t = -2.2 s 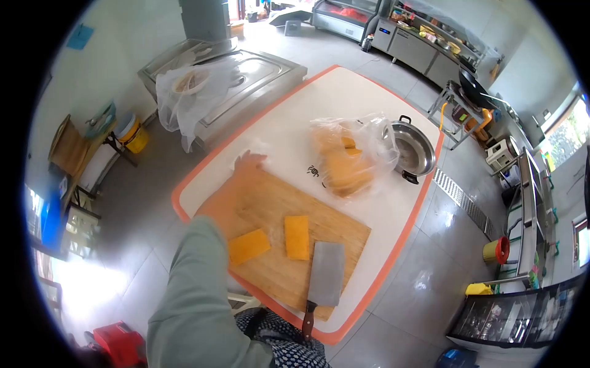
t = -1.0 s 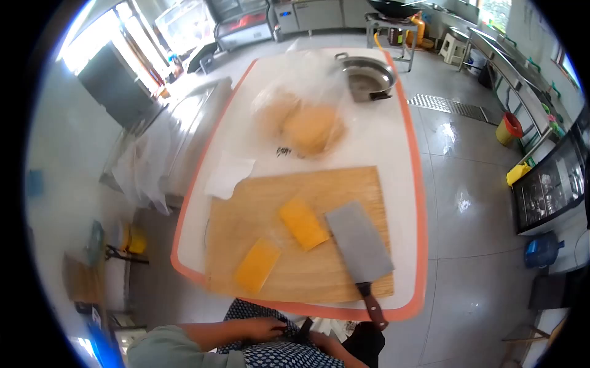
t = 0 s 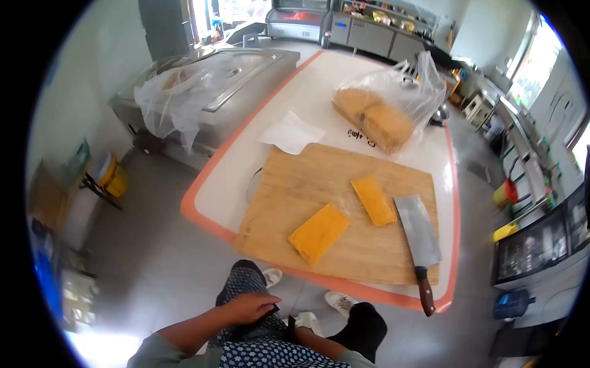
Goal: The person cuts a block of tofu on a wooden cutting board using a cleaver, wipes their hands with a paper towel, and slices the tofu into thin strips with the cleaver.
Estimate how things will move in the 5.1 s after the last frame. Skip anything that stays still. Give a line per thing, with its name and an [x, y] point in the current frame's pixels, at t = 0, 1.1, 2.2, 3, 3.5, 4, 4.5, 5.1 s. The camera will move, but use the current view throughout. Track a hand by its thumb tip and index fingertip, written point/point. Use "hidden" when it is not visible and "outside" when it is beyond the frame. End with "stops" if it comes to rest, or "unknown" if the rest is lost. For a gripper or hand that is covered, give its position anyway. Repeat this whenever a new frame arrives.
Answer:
steel cleaver with wooden handle: [419, 239] [419, 239] [374, 224] [346, 221] [347, 222] [346, 220] [336, 213] [343, 222]
orange tofu block: [319, 234] [319, 234] [331, 235] [327, 245] [328, 244] [329, 244] [329, 245] [325, 252]
left hand: [272, 308]/[279, 301] [310, 274]/[317, 253] [327, 251]/[335, 229] [323, 249]/[329, 233] [323, 247]/[331, 232] [318, 248]/[332, 231] [317, 247]/[332, 230] [317, 251]/[325, 236]
right hand: [269, 327]/[273, 325] [385, 290]/[390, 276] [394, 262]/[398, 243] [382, 269]/[379, 245] [379, 263]/[385, 253] [381, 259]/[388, 252] [371, 249]/[372, 241] [382, 260]/[388, 254]

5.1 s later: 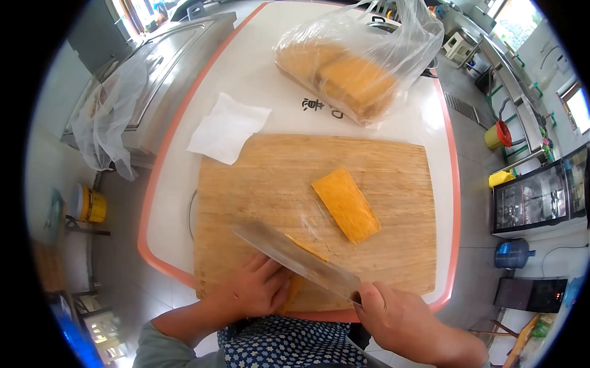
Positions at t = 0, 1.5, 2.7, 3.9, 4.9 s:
steel cleaver with wooden handle: [302, 263] [305, 268] [333, 256] [322, 243] [300, 255]
orange tofu block: [292, 285] [291, 285] [297, 268] [299, 269] [295, 277]
right hand: [359, 308]/[367, 298] [360, 307]/[369, 296] [357, 289]/[367, 275] [347, 278]/[356, 264] [351, 298]/[361, 284]

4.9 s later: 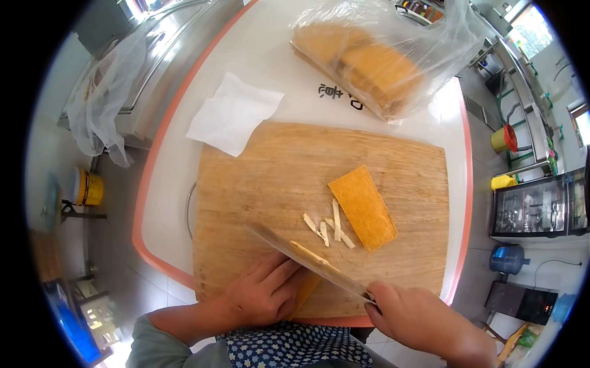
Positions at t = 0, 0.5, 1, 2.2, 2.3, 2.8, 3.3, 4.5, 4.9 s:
steel cleaver with wooden handle: [313, 263] [321, 276] [319, 275] [317, 277] [315, 274] [314, 264] [313, 275] [313, 280] [294, 262]
orange tofu block: [306, 285] [304, 293] [303, 291] [302, 294] [302, 293] [305, 287] [302, 293] [299, 298] [303, 291]
left hand: [289, 294]/[298, 272] [288, 294]/[297, 275] [287, 295]/[297, 276] [286, 296]/[294, 279] [286, 296]/[297, 278] [287, 295]/[296, 276] [287, 297]/[296, 279] [283, 300]/[291, 284] [286, 299]/[295, 277]
right hand: [366, 311]/[376, 296] [376, 322]/[386, 305] [374, 320]/[384, 304] [373, 322]/[383, 306] [371, 319]/[381, 303] [370, 311]/[379, 296] [370, 321]/[378, 302] [373, 324]/[378, 312] [350, 305]/[360, 294]

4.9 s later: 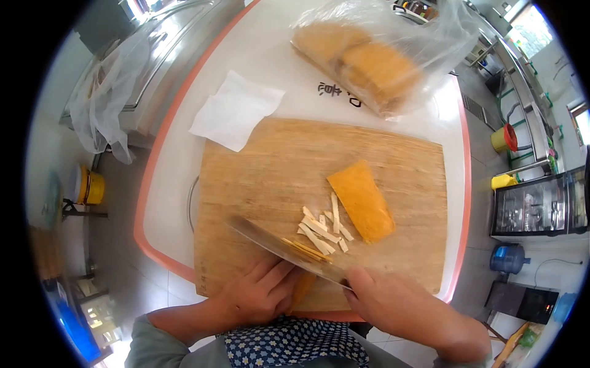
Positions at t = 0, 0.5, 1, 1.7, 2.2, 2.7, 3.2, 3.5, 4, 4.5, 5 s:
steel cleaver with wooden handle: [293, 254] [302, 268] [298, 260] [302, 269] [287, 249] [302, 272] [353, 246] [383, 234] [343, 264] [338, 302] [364, 282]
orange tofu block: [302, 284] [298, 292] [301, 287] [300, 291] [304, 281] [298, 292] [303, 270] [294, 262] [293, 315] stops
thin tofu strip: hidden hidden hidden hidden hidden hidden hidden hidden [375, 244] [359, 270] outside
left hand: [285, 292]/[295, 270] [285, 293]/[292, 275] [284, 293]/[296, 270] [283, 294]/[292, 276] [285, 293]/[295, 270] [284, 296]/[291, 277] [288, 294]/[295, 278] [314, 296]/[322, 280] [299, 309]/[308, 309] [332, 269]/[333, 258] outside
right hand: [349, 297]/[358, 286] [365, 313]/[372, 301] [354, 303]/[362, 287] [363, 313]/[370, 305] [336, 290]/[343, 274] [361, 317]/[371, 309] [391, 313]/[403, 296] [401, 308]/[413, 291] [385, 311]/[394, 297] [376, 330]/[378, 318] [379, 319]/[386, 307]

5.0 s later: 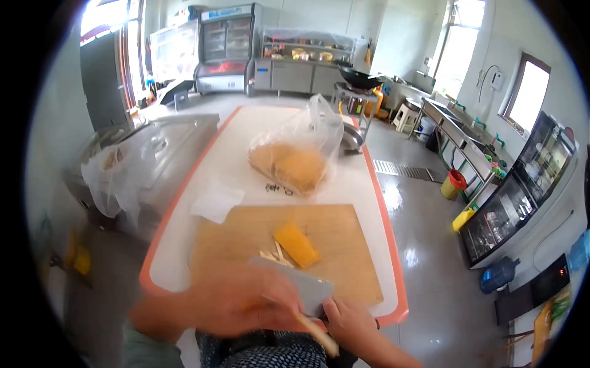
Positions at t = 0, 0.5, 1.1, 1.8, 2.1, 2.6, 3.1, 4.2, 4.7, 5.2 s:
steel cleaver with wooden handle: [302, 286] [285, 284] [277, 271] [254, 279] [253, 277] [256, 278] [261, 278] [274, 282] [262, 278] [256, 276]
orange tofu block: [252, 297] [252, 297] [260, 293] [259, 308] [259, 308] [258, 307] [259, 304] [261, 293] stops
left hand: [285, 311]/[290, 305] outside [249, 302]/[255, 287] [246, 309]/[251, 297] [246, 309]/[251, 297] [245, 308]/[253, 291] [246, 308]/[255, 289] [248, 301]/[250, 286] stops
right hand: [326, 317]/[327, 305] [325, 325]/[334, 306] [317, 308]/[322, 293] [302, 309]/[301, 301] [302, 305]/[302, 299] [296, 306]/[303, 297] [299, 300]/[309, 294] [299, 300]/[309, 291] [301, 300]/[311, 291] [291, 295]/[301, 288]

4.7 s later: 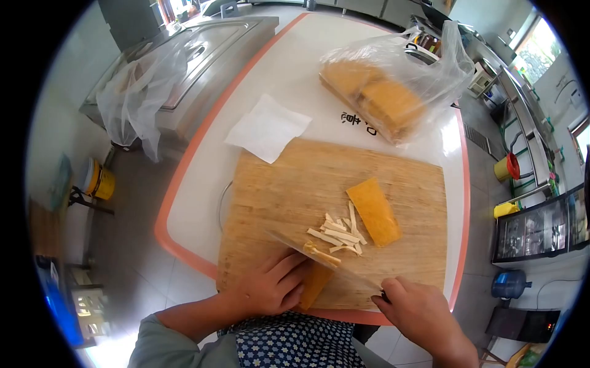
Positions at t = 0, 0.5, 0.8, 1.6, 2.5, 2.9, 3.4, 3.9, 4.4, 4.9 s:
steel cleaver with wooden handle: [327, 262] [319, 256] [318, 228] [328, 272] [338, 218] [317, 269] [320, 270] [306, 253] [312, 269] [320, 274]
right hand: [373, 304]/[391, 297] [362, 294]/[377, 287] [359, 275]/[374, 266] [377, 313]/[388, 308] [374, 279]/[388, 273] [368, 313]/[380, 305] [368, 310]/[382, 305] [347, 286]/[363, 282] [360, 310]/[375, 305] [371, 314]/[382, 309]

